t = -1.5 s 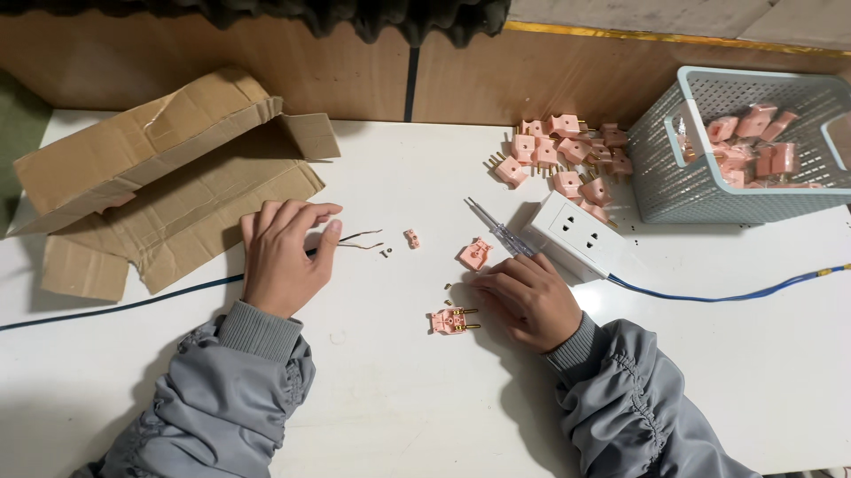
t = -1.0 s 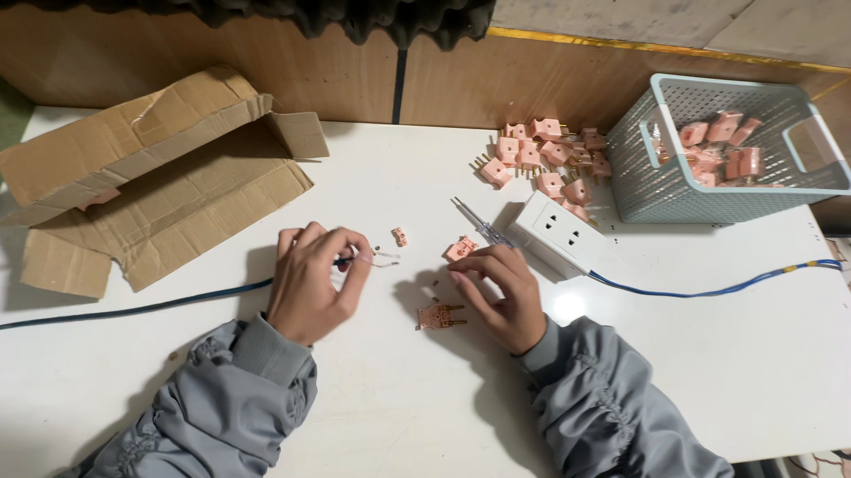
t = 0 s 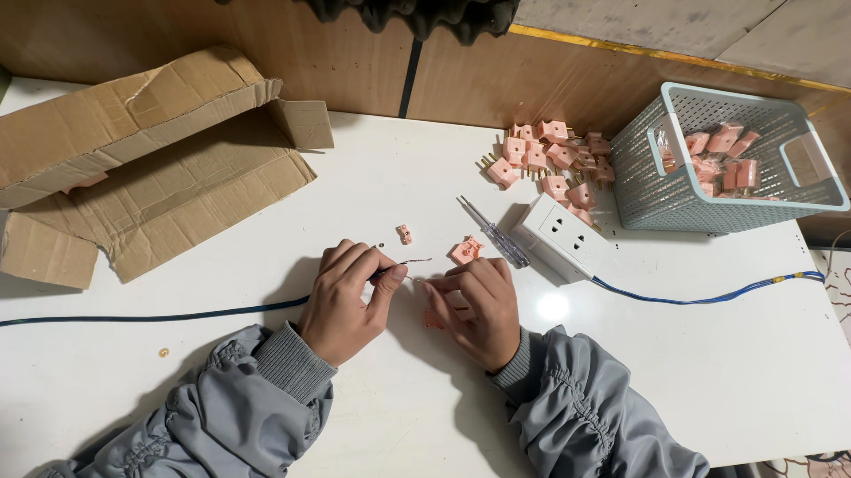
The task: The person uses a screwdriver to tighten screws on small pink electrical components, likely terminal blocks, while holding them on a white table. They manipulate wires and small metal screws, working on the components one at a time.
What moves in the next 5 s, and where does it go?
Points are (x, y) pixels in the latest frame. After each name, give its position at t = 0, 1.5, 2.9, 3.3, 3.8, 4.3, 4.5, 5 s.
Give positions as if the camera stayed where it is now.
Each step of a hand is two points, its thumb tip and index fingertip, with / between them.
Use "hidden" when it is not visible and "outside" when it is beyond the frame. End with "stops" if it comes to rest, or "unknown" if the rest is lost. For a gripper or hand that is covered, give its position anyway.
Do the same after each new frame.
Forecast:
dark blue cable with stripped wire ends: (210, 313) (211, 305) (215, 295) (216, 291) (213, 297) stops
left hand: (401, 269)/(391, 280) (410, 275)/(404, 279) (414, 285)/(412, 285) (413, 292)/(409, 301) (410, 292)/(402, 305) (412, 294)/(407, 303) (418, 294)/(420, 295) (416, 292)/(418, 293)
right hand: (426, 287)/(433, 288) (428, 291)/(431, 283) (436, 293)/(439, 275) (439, 291)/(437, 292) (433, 301)/(435, 279) stops

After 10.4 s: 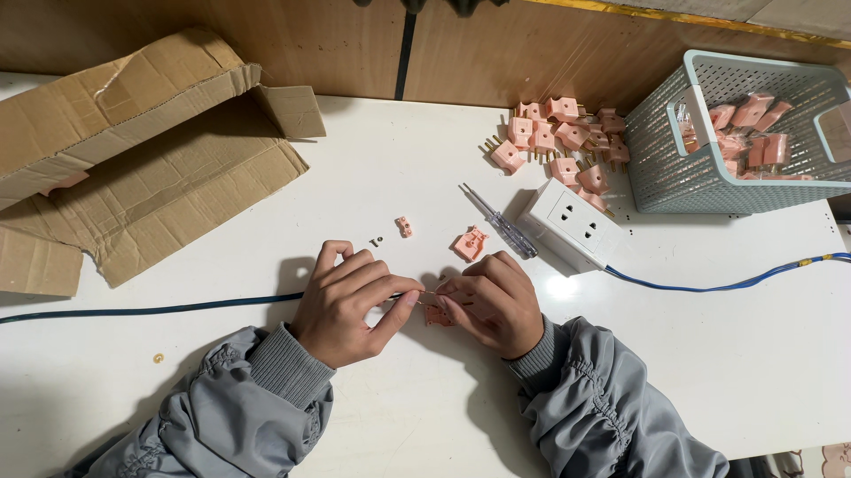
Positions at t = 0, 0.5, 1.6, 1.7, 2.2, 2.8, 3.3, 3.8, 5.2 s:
left hand: (415, 291)/(418, 293) (414, 287)/(419, 286) (416, 284)/(419, 283) (415, 284)/(418, 284) (416, 286)/(419, 287) (413, 286)/(415, 285) (414, 286)/(416, 286) (417, 290)/(419, 289) (411, 289)/(399, 304)
right hand: (443, 296)/(445, 289) (441, 293)/(445, 284) (440, 292)/(444, 269) (438, 291)/(441, 272) (443, 289)/(444, 286) (444, 288)/(443, 279) (438, 294)/(442, 280) (437, 292)/(438, 285) (439, 292)/(440, 266)

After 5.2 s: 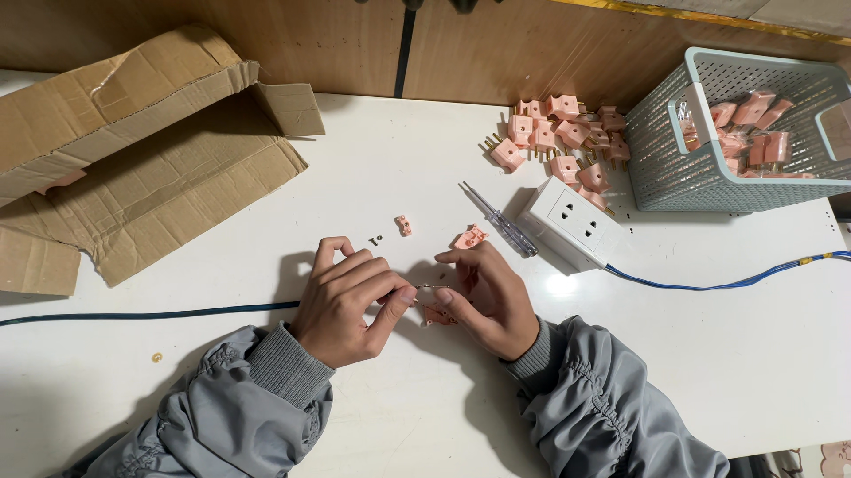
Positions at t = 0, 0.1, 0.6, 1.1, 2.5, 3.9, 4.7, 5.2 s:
dark blue cable with stripped wire ends: (210, 311) (209, 311) (212, 309) (205, 313) (204, 313) (208, 312) (229, 312) (226, 314)
left hand: (411, 288)/(399, 303) (411, 288)/(399, 303) (415, 295)/(404, 309) (406, 276)/(399, 288) (408, 275)/(400, 287) (408, 276)/(401, 289) (439, 332)/(410, 319) (428, 312)/(408, 321)
right hand: (440, 291)/(441, 264) (437, 296)/(438, 269) (428, 299)/(428, 294) (453, 279)/(454, 264) (428, 298)/(432, 278) (436, 289)/(436, 287) (463, 307)/(468, 296) (466, 303)/(468, 299)

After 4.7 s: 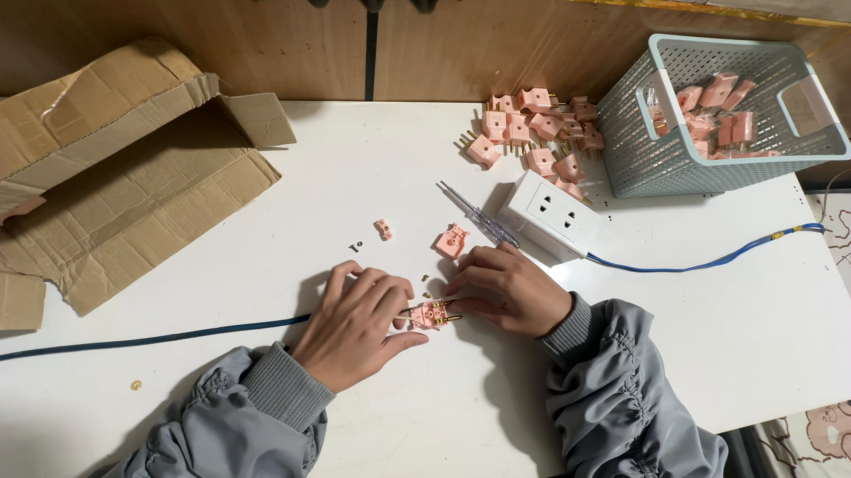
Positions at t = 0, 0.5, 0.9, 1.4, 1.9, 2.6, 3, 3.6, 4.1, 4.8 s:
brass plug pin: (445, 303) (440, 297) (427, 301) (423, 298) (444, 277) (435, 282) (433, 289) (431, 300) (439, 297) (440, 299)
left hand: (425, 333)/(395, 323) (412, 315)/(392, 325) (400, 311)/(391, 325) (404, 303)/(390, 321) (400, 293)/(389, 310) (401, 296)/(390, 313) (405, 299)/(393, 315) (418, 313)/(401, 317) (417, 323)/(420, 289) (419, 315)/(419, 304)
right hand: (447, 307)/(451, 295) (450, 302)/(452, 298) (437, 301)/(432, 297) (424, 300)/(420, 291) (446, 282)/(444, 274) (439, 283)/(436, 276) (432, 288)/(431, 282) (437, 303)/(426, 290) (444, 305)/(434, 289) (452, 300)/(436, 289)

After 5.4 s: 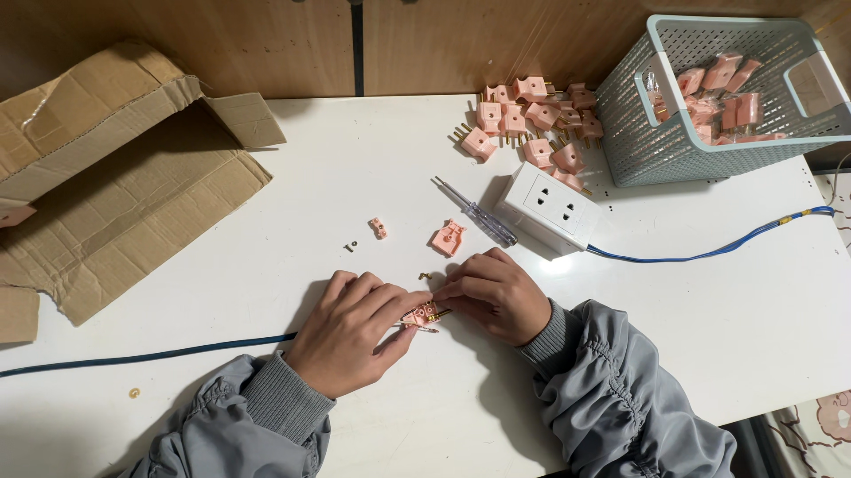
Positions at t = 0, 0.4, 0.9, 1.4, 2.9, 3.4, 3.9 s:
brass plug pin: (435, 303) (435, 303) (433, 302) (431, 301) (413, 302) (433, 302) (427, 305)
left hand: (414, 323)/(429, 296) (414, 320)/(430, 298) (416, 321)/(421, 300) (412, 324)/(416, 300) (404, 300)/(410, 305) (418, 339)/(415, 287) (411, 331)/(415, 290)
right hand: (444, 300)/(438, 296) (444, 300)/(439, 296) (444, 300)/(438, 297) (443, 303)/(442, 300) (417, 306)/(415, 299) (439, 300)/(441, 292) (434, 304)/(435, 297)

